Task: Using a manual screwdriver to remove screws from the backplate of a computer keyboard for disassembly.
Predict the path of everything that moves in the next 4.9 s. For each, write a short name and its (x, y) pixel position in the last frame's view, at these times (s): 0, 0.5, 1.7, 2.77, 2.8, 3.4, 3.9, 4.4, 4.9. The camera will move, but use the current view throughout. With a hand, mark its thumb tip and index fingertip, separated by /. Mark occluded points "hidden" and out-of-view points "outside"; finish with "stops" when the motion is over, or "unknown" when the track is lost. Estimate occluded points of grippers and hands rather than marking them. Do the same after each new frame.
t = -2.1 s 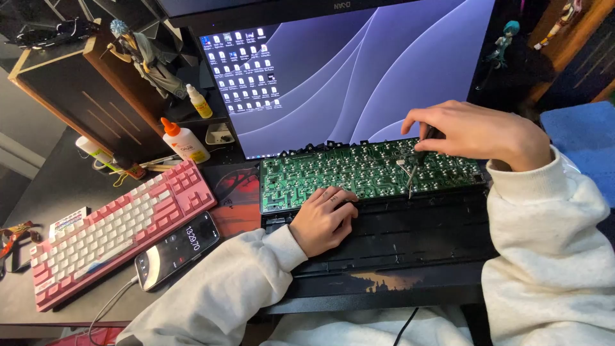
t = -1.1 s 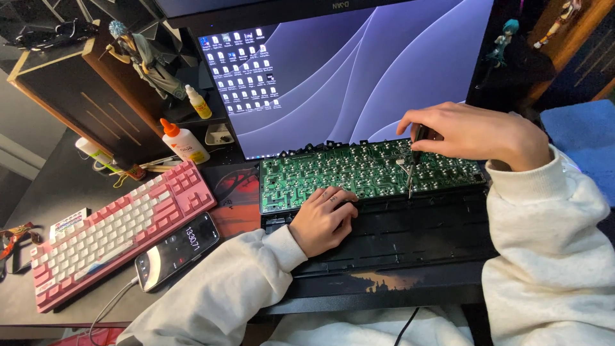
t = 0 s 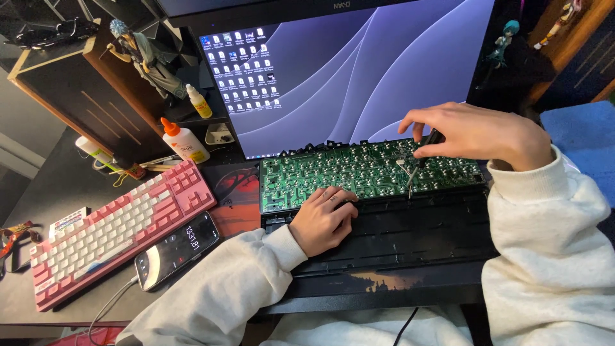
black-handled screwdriver: (422, 160) (420, 158) (417, 162) (423, 157) (421, 156) (418, 167) (422, 162) (432, 161) (451, 192)
right hand: (414, 156)/(402, 135) (420, 161)/(400, 138) (415, 160)/(407, 156) (426, 151)/(425, 145) (425, 153)/(424, 148) (415, 170)/(413, 168) (422, 158)/(419, 159) (426, 155)/(414, 130) (479, 119)/(477, 97)

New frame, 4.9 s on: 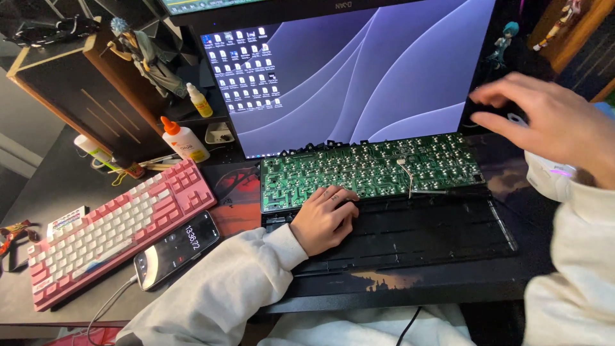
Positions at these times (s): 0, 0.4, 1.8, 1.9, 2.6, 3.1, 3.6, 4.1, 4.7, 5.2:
black-handled screwdriver: (451, 193) (451, 193) (451, 193) (451, 193) (451, 193) (451, 193) (450, 194) (464, 151) (460, 158) (447, 160)
right hand: (479, 119)/(477, 98) (528, 178)/(531, 149) (529, 176)/(527, 148) (530, 173)/(529, 145) (532, 172)/(528, 145) (531, 172)/(525, 142) (469, 202)/(466, 193) (469, 144)/(469, 137) (458, 144)/(463, 145) (445, 148)/(437, 138)

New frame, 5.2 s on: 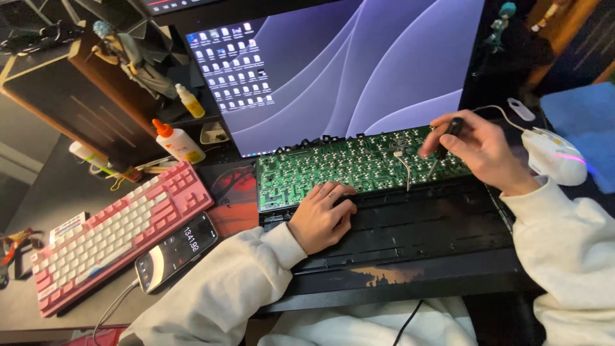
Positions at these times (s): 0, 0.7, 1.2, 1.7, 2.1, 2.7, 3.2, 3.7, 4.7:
right hand: (441, 139)/(432, 129) (485, 107)/(452, 134) (477, 112)/(456, 143) (473, 114)/(452, 138) (476, 111)/(452, 142) (460, 134)/(446, 147) (458, 136)/(447, 140) (458, 136)/(450, 145) (465, 127)/(445, 137)

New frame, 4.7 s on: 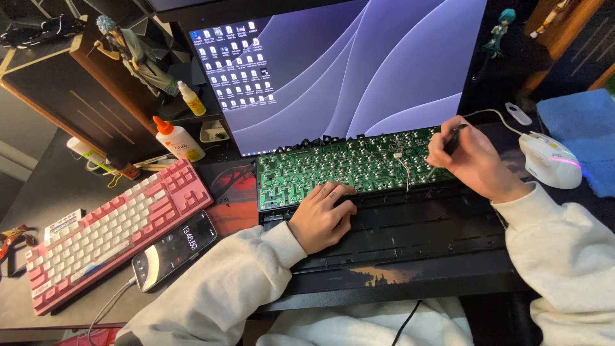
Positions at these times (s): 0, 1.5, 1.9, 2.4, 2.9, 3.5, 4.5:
right hand: (464, 130)/(444, 139) (475, 117)/(445, 137) (467, 124)/(445, 138) (472, 117)/(441, 140) (471, 117)/(444, 148) (470, 117)/(448, 153) (470, 119)/(456, 154)

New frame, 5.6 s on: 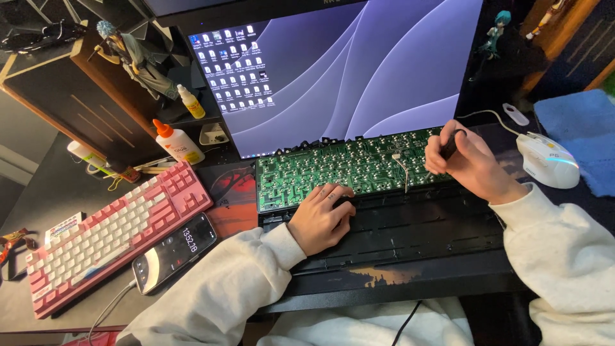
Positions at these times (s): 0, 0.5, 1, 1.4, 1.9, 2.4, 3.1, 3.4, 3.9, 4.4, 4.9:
right hand: (457, 136)/(445, 147) (460, 135)/(446, 146) (469, 126)/(444, 148) (456, 138)/(442, 151) (469, 125)/(441, 148) (474, 118)/(445, 154) (460, 130)/(442, 149) (463, 129)/(445, 153) (461, 130)/(444, 146) (473, 121)/(445, 145) (479, 115)/(450, 154)

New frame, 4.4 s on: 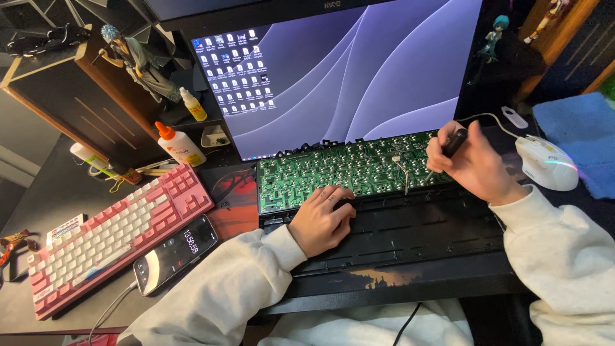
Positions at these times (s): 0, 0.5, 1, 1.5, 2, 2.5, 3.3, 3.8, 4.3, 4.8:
right hand: (472, 124)/(445, 147) (478, 117)/(449, 156) (466, 121)/(450, 157) (466, 126)/(441, 148) (461, 130)/(441, 150) (460, 131)/(439, 145) (462, 126)/(438, 145) (465, 122)/(442, 147) (462, 124)/(442, 143) (464, 124)/(445, 135)

